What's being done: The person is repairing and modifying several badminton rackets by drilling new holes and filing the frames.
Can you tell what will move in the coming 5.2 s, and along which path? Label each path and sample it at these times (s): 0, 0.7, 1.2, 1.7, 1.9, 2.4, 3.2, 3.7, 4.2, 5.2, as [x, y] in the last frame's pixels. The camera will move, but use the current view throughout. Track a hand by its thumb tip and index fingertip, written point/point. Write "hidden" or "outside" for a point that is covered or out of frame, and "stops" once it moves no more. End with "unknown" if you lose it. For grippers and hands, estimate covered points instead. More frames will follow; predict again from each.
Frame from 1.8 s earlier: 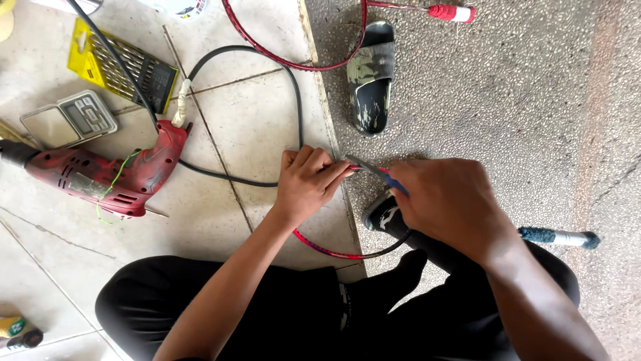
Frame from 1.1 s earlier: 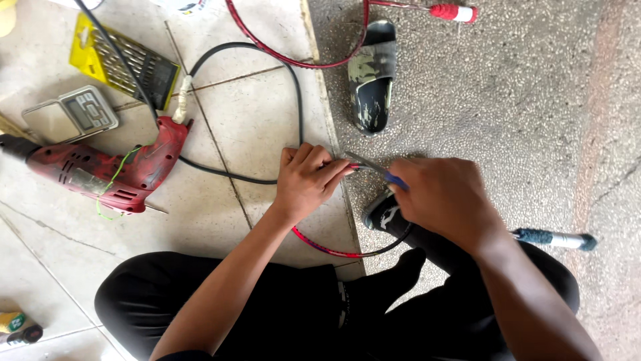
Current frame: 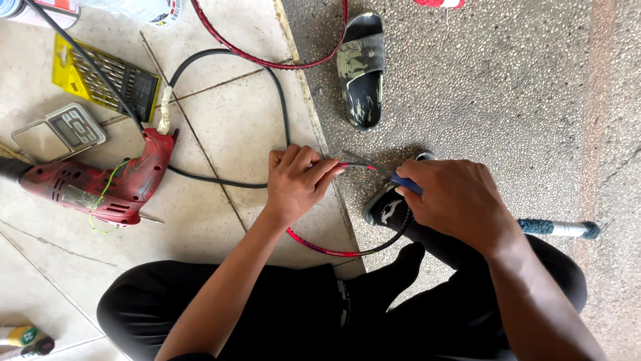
pink and purple badminton racket with blue grip: [408, 223] [399, 230] [398, 229] [399, 228] [399, 228] [405, 210] [432, 254] [380, 290] [368, 276] [378, 245]
flat metal file with blue handle: [382, 170] [353, 162] [358, 167] [356, 164] [353, 164] [371, 168] [422, 124] [399, 173] [399, 177] [390, 164]
left hand: [340, 163]/[334, 164] [339, 164]/[331, 165] [338, 163]/[332, 164] [338, 165]/[332, 164] [339, 164]/[332, 165] [342, 164]/[333, 165] [330, 241]/[321, 235] outside outside [275, 340]/[283, 320]
right hand: [401, 189]/[403, 179] [376, 182]/[373, 175] [381, 182]/[378, 174] [382, 178]/[373, 169] [378, 176]/[368, 168] [397, 181]/[394, 170] [405, 182]/[416, 192] [395, 284]/[405, 281] [389, 291]/[414, 289] [386, 266]/[407, 258]

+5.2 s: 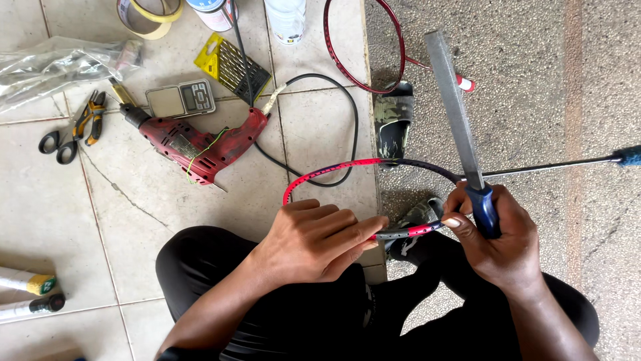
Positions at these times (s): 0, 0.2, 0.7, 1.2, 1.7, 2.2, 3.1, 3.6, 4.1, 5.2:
pink and purple badminton racket with blue grip: [457, 178] [456, 179] [454, 173] [459, 152] [414, 124] [403, 125] [413, 135] stops
flat metal file with blue handle: [462, 135] [458, 135] [460, 139] [463, 129] [426, 213] [376, 206] [372, 186] [365, 188] [375, 189] [371, 197]
left hand: [372, 239]/[383, 222] [368, 235]/[387, 228] [375, 242]/[361, 240] [379, 226]/[368, 226] [365, 202]/[360, 209] [358, 204]/[355, 207] [364, 216]/[355, 220] [359, 217]/[354, 218] [358, 215]/[354, 219] [354, 208]/[345, 215]
right hand: [448, 214]/[462, 213] [447, 216]/[466, 218] [448, 217]/[456, 206] [459, 206]/[471, 197] [429, 284]/[439, 248] [383, 252]/[382, 223] [382, 235]/[382, 210] [380, 235]/[372, 209] [384, 237]/[380, 207] [381, 249]/[383, 223]

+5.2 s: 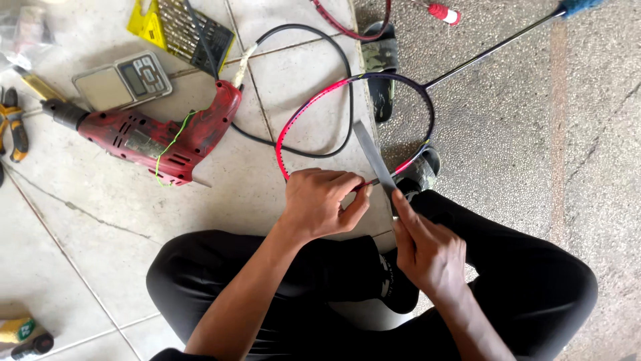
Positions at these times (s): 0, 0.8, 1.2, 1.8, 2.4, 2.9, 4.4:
pink and purple badminton racket with blue grip: [424, 88] [422, 97] [421, 100] [424, 103] [444, 132] [433, 153] [431, 143]
flat metal file with blue handle: [379, 167] [379, 182] [384, 178] [385, 196] [393, 158] [370, 152] [361, 157]
left hand: [365, 186]/[356, 195] [365, 193]/[351, 201] [363, 195]/[350, 202] [361, 195]/[351, 202] [365, 195]/[360, 206] [346, 171]/[352, 194] [350, 170]/[346, 196]
right hand: [398, 223]/[397, 195] [402, 236]/[399, 208] [404, 236]/[401, 205] [408, 252]/[399, 218] [417, 231]/[411, 192] [386, 211]/[382, 180] [382, 217]/[379, 186]

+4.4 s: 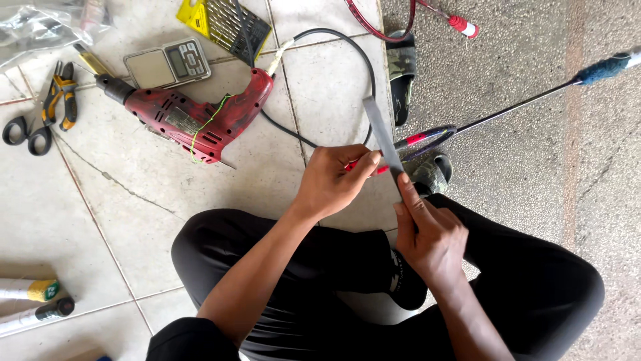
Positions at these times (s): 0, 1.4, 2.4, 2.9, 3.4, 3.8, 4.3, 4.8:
pink and purple badminton racket with blue grip: [454, 130] [452, 126] [463, 120] [468, 122] [471, 128] [474, 141] [478, 151] [479, 150]
flat metal file with blue handle: [385, 143] [379, 137] [383, 158] [396, 146] [395, 160] [410, 164] [415, 180] [411, 192]
left hand: [374, 154]/[369, 179] [361, 145]/[354, 171] [369, 158]/[357, 180] [378, 167]/[363, 185] [377, 169]/[366, 187] [392, 187]/[374, 203] [398, 198]/[379, 212] [401, 199]/[378, 214]
right hand: [401, 202]/[400, 172] [397, 197]/[395, 167] [407, 221]/[404, 187] [410, 216]/[408, 180] [413, 224]/[412, 187] [424, 234]/[429, 200] [426, 251]/[430, 216] [422, 252]/[429, 220]

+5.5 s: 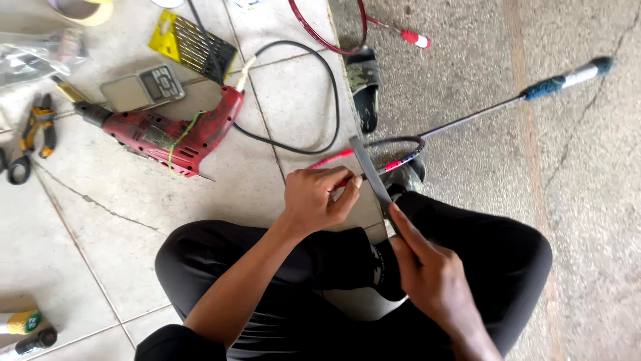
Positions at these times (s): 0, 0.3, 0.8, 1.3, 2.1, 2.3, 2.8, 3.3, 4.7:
pink and purple badminton racket with blue grip: [421, 138] [423, 127] [426, 138] [447, 165] [460, 196] [481, 195] [441, 89] [435, 56] [439, 87]
flat metal file with blue handle: [374, 178] [465, 92] [472, 105] [498, 89] [449, 107] [454, 106] [480, 184] [378, 126] [359, 123]
left hand: [354, 182]/[347, 194] [350, 183]/[328, 185] [370, 209]/[319, 212] [330, 162]/[333, 141] [361, 201]/[369, 169] [377, 285]/[331, 252] [341, 124]/[311, 151] [326, 110]/[319, 144] [383, 177]/[343, 179]
right hand: [397, 239]/[391, 204] [425, 162]/[444, 133] [434, 180]/[439, 173] [448, 157]/[467, 162] [443, 154]/[458, 166] [442, 147]/[463, 162] [482, 199]/[466, 196] [395, 162]/[385, 138] [377, 155]/[368, 133]

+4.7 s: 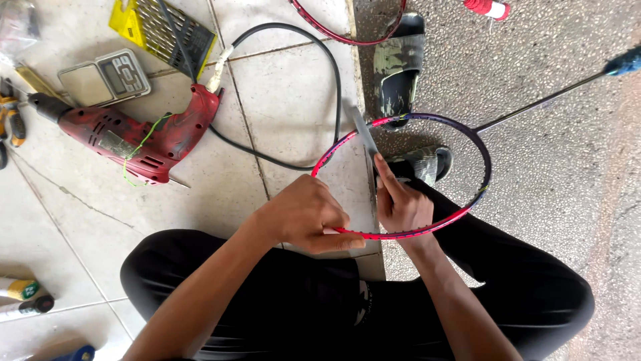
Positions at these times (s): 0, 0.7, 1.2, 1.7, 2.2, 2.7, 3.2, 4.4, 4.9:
pink and purple badminton racket with blue grip: [474, 131] [455, 151] [472, 138] [482, 90] [456, 53] [419, 16] [418, 22] [436, 27] [438, 31]
flat metal file with blue handle: [367, 139] [370, 129] [366, 154] [370, 127] [362, 135] [366, 140] [366, 124] [363, 121] [363, 141]
left hand: [365, 243]/[318, 230] [355, 248]/[319, 234] [362, 249]/[317, 234] [333, 200]/[294, 209] [275, 88]/[276, 139] [244, 58]/[257, 110] [244, 58]/[256, 109] [260, 72]/[272, 124] [264, 78]/[274, 128]
right hand: [384, 182]/[374, 157] [385, 177]/[378, 149] [383, 192]/[373, 165] [386, 178]/[377, 155] [384, 178]/[375, 152] [381, 178]/[379, 156] [382, 169]/[380, 147] [381, 172]/[373, 147] [379, 182]/[372, 157]

